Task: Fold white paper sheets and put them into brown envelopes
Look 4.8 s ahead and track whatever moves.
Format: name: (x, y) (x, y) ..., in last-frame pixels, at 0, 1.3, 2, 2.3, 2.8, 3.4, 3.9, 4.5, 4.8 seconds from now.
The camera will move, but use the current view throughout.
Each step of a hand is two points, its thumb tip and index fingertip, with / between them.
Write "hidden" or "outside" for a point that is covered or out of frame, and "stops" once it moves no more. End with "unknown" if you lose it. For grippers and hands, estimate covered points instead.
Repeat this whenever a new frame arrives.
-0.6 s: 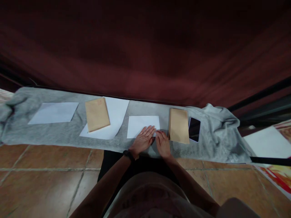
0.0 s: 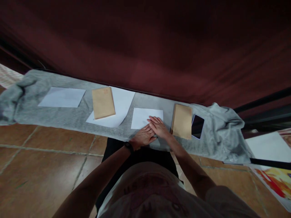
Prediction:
left hand: (156, 139)/(158, 133) (150, 128)/(149, 119) (142, 121)/(138, 112) (147, 120)/(148, 112) (145, 117)/(142, 110) (143, 120)/(135, 112) (141, 125)/(135, 117) (141, 131)/(139, 122) (142, 131)/(140, 122)
right hand: (151, 125)/(147, 121) (152, 118)/(156, 111) (155, 119)/(161, 113) (148, 119)/(149, 113) (150, 118)/(153, 111) (154, 119)/(162, 113) (158, 125)/(162, 118) (161, 124)/(161, 124) (160, 124)/(158, 126)

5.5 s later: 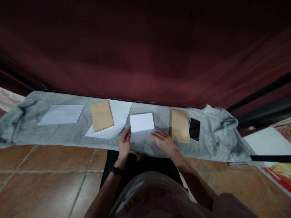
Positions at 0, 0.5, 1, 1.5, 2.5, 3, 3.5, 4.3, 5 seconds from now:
folded white paper sheet: (142, 128) (143, 134) (143, 136) (143, 131) stops
left hand: (129, 134)/(129, 129) (147, 140)/(150, 133) (141, 136)/(145, 132) (136, 141)/(137, 139) (133, 132)/(134, 134) (133, 130)/(133, 130) (133, 129)/(132, 130) (142, 131)/(141, 126) (143, 132)/(138, 124)
right hand: (155, 139)/(148, 137) (153, 150)/(149, 149) (155, 147)/(149, 145) (153, 140)/(150, 139) (153, 129)/(153, 125) (152, 127)/(152, 124) (147, 133)/(145, 128) (146, 135)/(145, 127) (151, 132)/(152, 124)

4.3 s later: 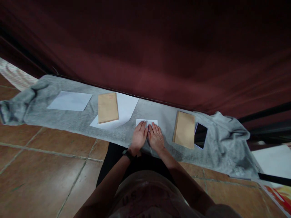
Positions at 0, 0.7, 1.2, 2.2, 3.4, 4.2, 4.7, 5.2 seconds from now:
left hand: (146, 129)/(145, 123) (147, 130)/(143, 121) (144, 129)/(142, 121) (150, 136)/(151, 126) (145, 130)/(140, 121) (157, 134)/(158, 127) (157, 128)/(157, 120) (147, 127)/(143, 118)
right hand: (149, 134)/(149, 125) (154, 131)/(157, 124) (147, 128)/(149, 121) (152, 129)/(155, 121) (156, 133)/(158, 125) (155, 142)/(151, 138) stops

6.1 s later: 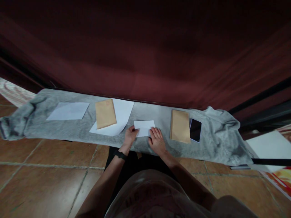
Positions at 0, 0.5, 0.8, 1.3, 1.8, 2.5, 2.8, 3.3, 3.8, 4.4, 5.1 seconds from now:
folded white paper sheet: (145, 128) (153, 119) (150, 126) (149, 128) stops
right hand: (149, 138)/(149, 130) (155, 125)/(152, 126) (156, 129)/(155, 129) (160, 132)/(159, 127) (152, 138)/(150, 129) (155, 129)/(157, 123) (153, 138)/(152, 131) (156, 143)/(152, 139) (156, 143)/(152, 136) (156, 142)/(152, 137) (151, 133)/(150, 125)

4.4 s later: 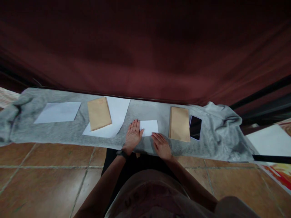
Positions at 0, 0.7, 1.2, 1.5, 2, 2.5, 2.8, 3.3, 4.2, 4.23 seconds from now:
left hand: (143, 131)/(140, 122) (147, 145)/(149, 135) (148, 145)/(149, 136) (148, 146)/(148, 135) (144, 141)/(141, 129) (146, 133)/(146, 125) (148, 132)/(145, 123) (144, 132)/(139, 122) (143, 135)/(142, 126) (144, 136)/(144, 126)
right hand: (155, 143)/(150, 136) (149, 133)/(148, 125) (147, 131)/(146, 123) (146, 134)/(145, 125) (151, 132)/(153, 123) (150, 130)/(150, 123) (150, 131)/(150, 123) (151, 131)/(155, 122) (153, 132)/(155, 124) (152, 133)/(153, 124)

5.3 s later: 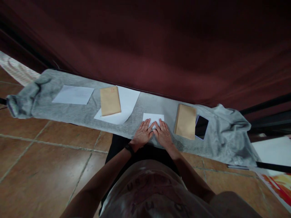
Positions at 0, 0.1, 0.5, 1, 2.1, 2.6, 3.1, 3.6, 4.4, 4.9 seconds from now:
left hand: (152, 133)/(154, 124) (152, 133)/(154, 123) (153, 130)/(153, 122) (153, 124)/(152, 116) (154, 125)/(152, 116) (150, 125)/(150, 116) (151, 125)/(150, 115) (151, 125)/(150, 116) (152, 125)/(150, 116) (161, 130)/(163, 124)
right hand: (154, 131)/(155, 123) (155, 131)/(155, 123) (155, 132)/(155, 124) (155, 132)/(156, 124) (158, 131)/(158, 124) (151, 124)/(152, 117) (158, 122)/(161, 115) (152, 131)/(153, 122) (157, 131)/(159, 123) (160, 136)/(158, 131)

